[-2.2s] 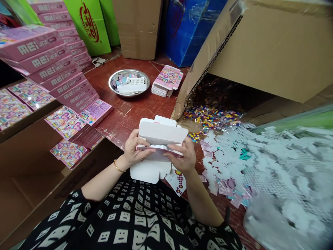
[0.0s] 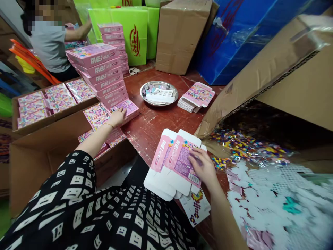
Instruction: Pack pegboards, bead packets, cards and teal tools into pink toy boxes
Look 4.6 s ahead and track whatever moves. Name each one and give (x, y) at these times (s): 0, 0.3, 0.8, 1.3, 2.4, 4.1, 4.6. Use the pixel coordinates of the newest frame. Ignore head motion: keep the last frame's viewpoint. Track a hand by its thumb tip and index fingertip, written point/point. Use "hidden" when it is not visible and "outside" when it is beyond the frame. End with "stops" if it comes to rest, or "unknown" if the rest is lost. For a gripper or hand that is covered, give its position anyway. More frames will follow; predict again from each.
pink toy box: (185, 161) (186, 161) (189, 164) (193, 164) (192, 159) (202, 179) (167, 173)
left hand: (128, 117)/(126, 109) (161, 154)/(161, 139) (168, 171)/(171, 155) (184, 178)/(183, 170) (179, 160)/(176, 150) (186, 162)/(185, 153) (174, 159)/(165, 149)
right hand: (190, 155)/(189, 151) (183, 149)/(187, 138) (191, 154)/(199, 148) (200, 157)/(220, 138) (195, 171)/(197, 158) (244, 186)/(217, 181) (197, 202)/(206, 202)

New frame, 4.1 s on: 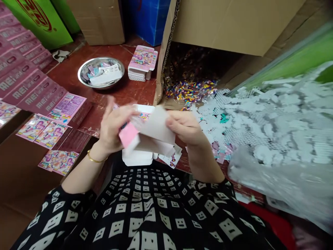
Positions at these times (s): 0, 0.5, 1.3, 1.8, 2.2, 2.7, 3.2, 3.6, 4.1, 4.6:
pink toy box: (147, 132) (136, 146) (137, 142) (137, 142) (137, 142) (140, 144) stops
white pattern card: hidden (171, 152) (177, 143) (186, 103) (176, 93) (149, 121) (146, 120) (146, 119) (151, 123) (152, 125)
colorful bead packet: hidden hidden hidden hidden (186, 90) (149, 111) (145, 110) (141, 108) (142, 114) (149, 113)
white pegboard: hidden hidden hidden hidden hidden hidden (212, 116) (211, 105) (148, 121) (149, 125)
left hand: (130, 126)/(130, 119) (135, 130)/(127, 126) (134, 126)/(126, 119) (134, 126)/(125, 118) (134, 127)/(121, 115) (150, 123)/(147, 121) (145, 121)/(144, 119) (144, 120)/(143, 115) (151, 129)/(143, 119) (155, 129)/(147, 123)
right hand: (164, 118)/(158, 127) (172, 152)/(178, 148) (181, 141)/(180, 144) (188, 101)/(189, 103) (177, 86)/(180, 87) (176, 116)/(182, 112) (205, 126)/(213, 123) (211, 109)/(214, 111) (166, 118)/(168, 113) (210, 123)/(211, 117)

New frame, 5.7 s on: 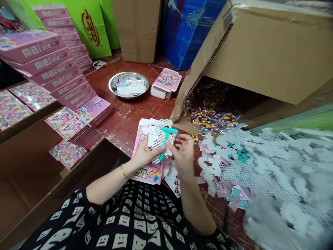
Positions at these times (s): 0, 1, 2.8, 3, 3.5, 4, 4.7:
pink toy box: (148, 163) (149, 157) (151, 142) (146, 141) (149, 145) (159, 142) (91, 106)
pink toy box: (160, 161) (160, 161) (160, 161) (160, 161) (160, 161) (160, 161) (160, 148)
white pattern card: (158, 139) (149, 129) hidden hidden hidden hidden hidden
white pegboard: (162, 139) (162, 123) hidden hidden hidden hidden hidden
teal tool: (166, 137) (159, 131) hidden hidden hidden hidden hidden
left hand: (167, 147)/(161, 134) (154, 154)/(144, 139) (153, 145)/(145, 128) (151, 146)/(147, 139) (151, 158)/(150, 148) (149, 154)/(143, 138) (98, 112)/(89, 105)
right hand: (169, 140)/(176, 135) (164, 122)/(165, 114) unknown

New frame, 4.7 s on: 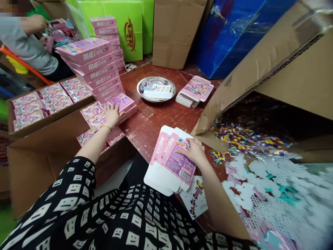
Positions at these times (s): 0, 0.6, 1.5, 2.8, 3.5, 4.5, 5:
pink toy box: (180, 158) (199, 155) (178, 159) hidden (170, 172) (163, 166) (162, 168)
white pattern card: hidden hidden hidden hidden (213, 196) (201, 184) (203, 182)
left hand: (125, 111)/(118, 104) (188, 160)/(189, 159) (175, 167)/(171, 154) unknown
right hand: (175, 149)/(184, 139) (211, 144)/(214, 144) (181, 174)/(185, 163) (217, 166)/(204, 168) (232, 176)/(233, 175) (202, 184)/(213, 185) (204, 186)/(207, 186)

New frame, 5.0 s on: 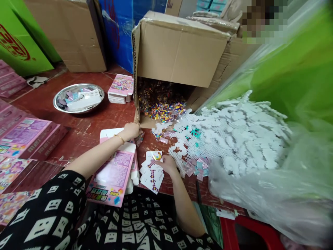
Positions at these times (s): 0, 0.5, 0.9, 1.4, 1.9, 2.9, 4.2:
pink toy box: (113, 174) (111, 173) (106, 169) stops
white pattern card: (154, 160) (154, 158) (155, 157) (149, 144) (166, 109) (143, 149) (129, 155)
white pattern card: hidden hidden (162, 163) (159, 154) (154, 145) stops
colorful bead packet: hidden hidden hidden hidden (176, 109) (147, 163) (145, 166)
white pegboard: hidden hidden hidden hidden hidden (194, 113) (134, 158)
left hand: (141, 131)/(138, 128) (125, 205)/(135, 183) (126, 191)/(132, 168) (127, 190)/(132, 167) (126, 187)/(132, 169) (143, 153)/(147, 149) (139, 159)/(139, 156)
right hand: (156, 162)/(159, 161) (160, 155)/(160, 156) (160, 153)/(166, 154) (158, 152)/(164, 151) (168, 105)/(170, 105) (192, 115)/(192, 116) (180, 133)/(177, 131)

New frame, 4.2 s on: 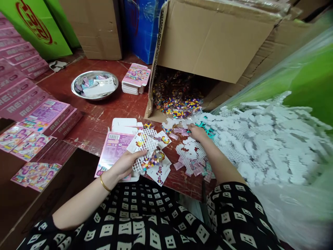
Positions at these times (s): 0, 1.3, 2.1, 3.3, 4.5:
pink toy box: (115, 155) (115, 155) (117, 157) (116, 131) hidden
white pattern card: (140, 146) (131, 135) (123, 131) hidden hidden
colorful bead packet: (155, 159) (127, 143) hidden hidden hidden
white pegboard: (144, 149) (134, 134) hidden (123, 126) hidden
teal tool: (194, 129) (123, 119) (118, 126) (166, 97) (98, 154)
left hand: (149, 151)/(149, 148) (134, 129)/(131, 121) (121, 143)/(111, 135) (115, 146)/(104, 143) unknown
right hand: (191, 131)/(188, 129) (117, 120)/(127, 120) (117, 128)/(118, 127) (157, 106)/(151, 98) (108, 165)/(90, 158)

